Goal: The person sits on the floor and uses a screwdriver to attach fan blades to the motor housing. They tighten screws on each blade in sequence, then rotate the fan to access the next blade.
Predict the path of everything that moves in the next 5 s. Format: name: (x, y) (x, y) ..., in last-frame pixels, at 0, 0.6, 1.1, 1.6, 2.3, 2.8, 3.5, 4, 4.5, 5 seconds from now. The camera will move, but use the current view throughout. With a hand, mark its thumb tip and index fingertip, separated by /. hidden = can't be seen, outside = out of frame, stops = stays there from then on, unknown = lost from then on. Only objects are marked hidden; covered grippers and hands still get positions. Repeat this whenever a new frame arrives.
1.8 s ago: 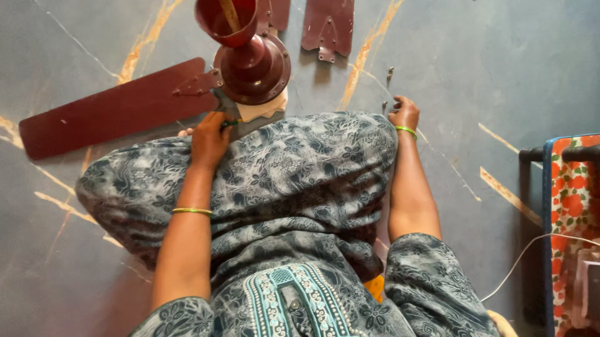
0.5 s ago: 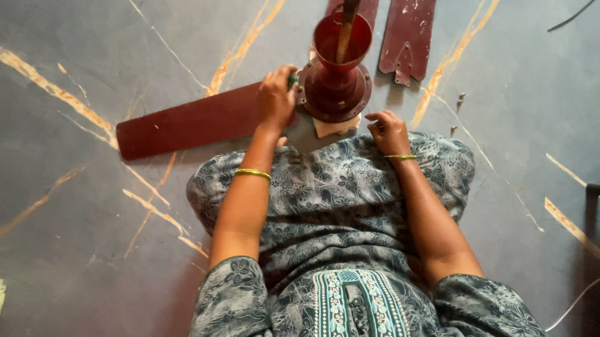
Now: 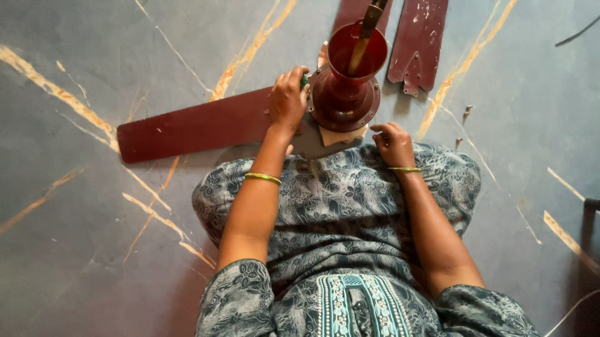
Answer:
right hand: (375, 136)/(372, 129) (376, 135)/(373, 127) (375, 135)/(372, 127) (376, 135)/(373, 127) (333, 123)/(327, 112) (311, 97)/(306, 85) stops

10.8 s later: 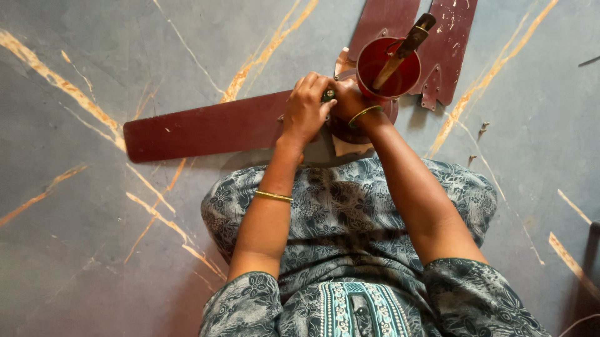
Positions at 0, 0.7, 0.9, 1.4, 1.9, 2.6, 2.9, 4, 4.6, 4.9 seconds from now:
left hand: (334, 102)/(331, 85) (327, 98)/(334, 84) (331, 97)/(330, 84) (333, 92)/(326, 78) (331, 93)/(326, 80) (329, 93)/(327, 79) (326, 93)/(333, 73) (327, 92)/(333, 78) (338, 97)/(324, 82) (325, 97)/(335, 71)

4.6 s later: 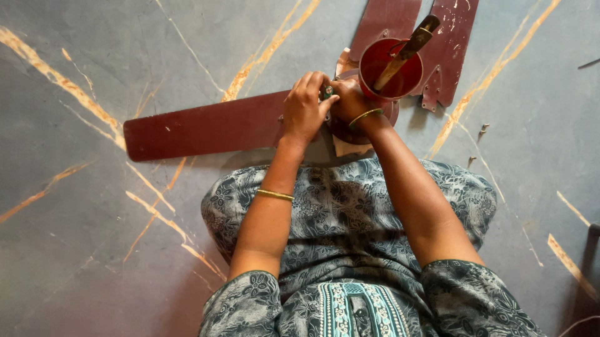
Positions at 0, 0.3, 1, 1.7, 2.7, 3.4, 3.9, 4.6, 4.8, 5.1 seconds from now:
left hand: (339, 96)/(325, 82) (325, 96)/(336, 71) (331, 100)/(334, 76) (332, 97)/(325, 86) (332, 98)/(329, 84) (328, 93)/(334, 77) (331, 90)/(334, 75) (330, 90)/(334, 75) (330, 90)/(334, 76) (334, 94)/(331, 81)

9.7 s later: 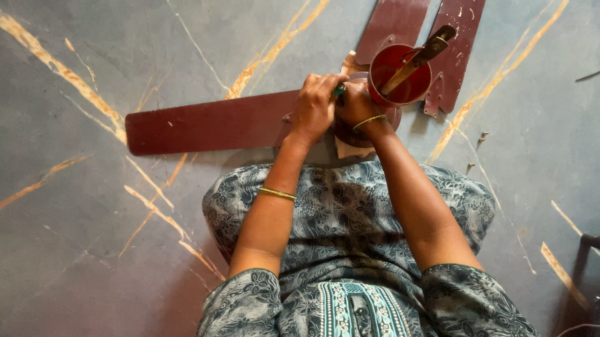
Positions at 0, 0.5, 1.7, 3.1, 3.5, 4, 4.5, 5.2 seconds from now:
green-handled screwdriver: (339, 90) (341, 90) (339, 90) (331, 81) (331, 82) (333, 83) (331, 82) (318, 84)
left hand: (335, 93)/(345, 76) (338, 93)/(344, 80) (335, 92)/(346, 72) (337, 84)/(332, 74) (335, 84)/(330, 74) (337, 87)/(331, 74) (335, 86)/(331, 74) (324, 89)/(319, 77)
right hand: (335, 98)/(338, 97) (337, 97)/(340, 97) (334, 96)/(338, 93) (335, 105)/(335, 95) (332, 103)/(332, 99) (330, 102)/(332, 103) (329, 104)/(330, 102) (369, 115)/(387, 108)

